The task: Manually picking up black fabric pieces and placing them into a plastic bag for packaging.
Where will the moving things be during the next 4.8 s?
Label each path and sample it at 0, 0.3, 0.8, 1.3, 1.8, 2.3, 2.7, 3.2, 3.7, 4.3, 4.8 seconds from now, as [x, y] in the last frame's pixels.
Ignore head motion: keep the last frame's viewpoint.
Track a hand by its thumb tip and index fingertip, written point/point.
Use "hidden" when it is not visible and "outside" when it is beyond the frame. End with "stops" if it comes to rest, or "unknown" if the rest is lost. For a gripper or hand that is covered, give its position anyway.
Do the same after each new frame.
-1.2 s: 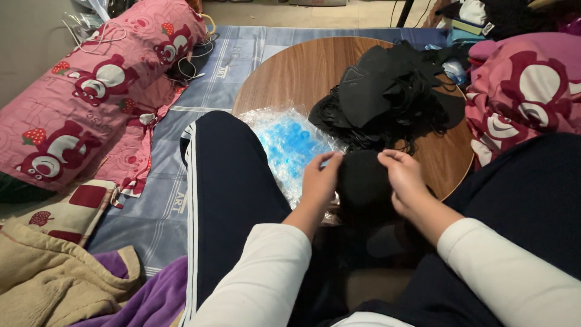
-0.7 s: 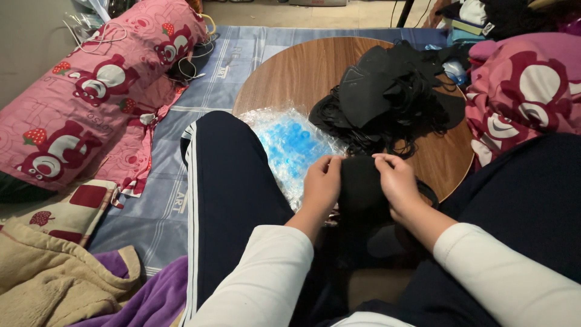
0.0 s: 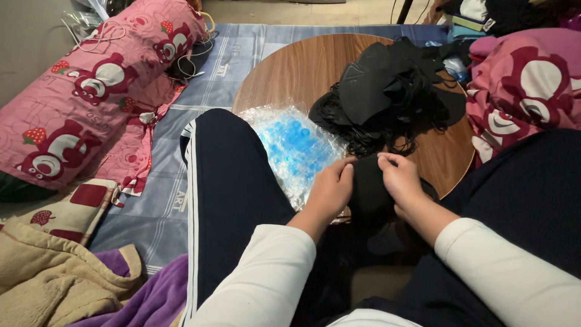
small stack of black fabric masks: [369, 186] [371, 187] [365, 187] [330, 158] [333, 165] [334, 160] [334, 159] [358, 173] [359, 172] [341, 166] [327, 161]
black fabric mask: hidden hidden hidden [383, 185] [383, 185] [384, 180] [362, 168] [361, 169] [361, 170] [342, 165] [328, 159]
left hand: [349, 166]/[357, 160] [360, 175]/[357, 166] [351, 179]/[344, 176] [315, 163]/[308, 159] [317, 163]/[312, 160] [321, 161]/[314, 156] [324, 157]/[329, 154] [334, 157]/[339, 157] [351, 169]/[343, 159] [327, 157]/[314, 152] [311, 154]/[297, 153]
right hand: [383, 156]/[381, 155] [379, 159]/[379, 155] [377, 166]/[381, 161] [390, 181]/[399, 168] [410, 130]/[419, 118] [395, 132]/[401, 122] [372, 152]/[374, 134] [366, 154]/[369, 138] [370, 152]/[372, 147] [374, 175]/[386, 165] [379, 197]/[396, 183]

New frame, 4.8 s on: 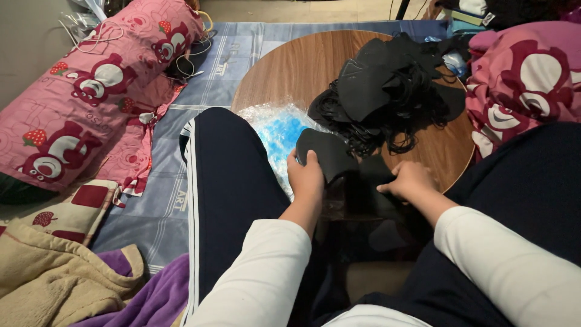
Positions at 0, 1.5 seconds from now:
small stack of black fabric masks: [326, 157] [348, 174]
black fabric mask: [377, 180] [358, 161]
left hand: [309, 150]/[296, 150] [326, 152]/[331, 146]
right hand: [378, 193]/[395, 178] [370, 162]/[365, 156]

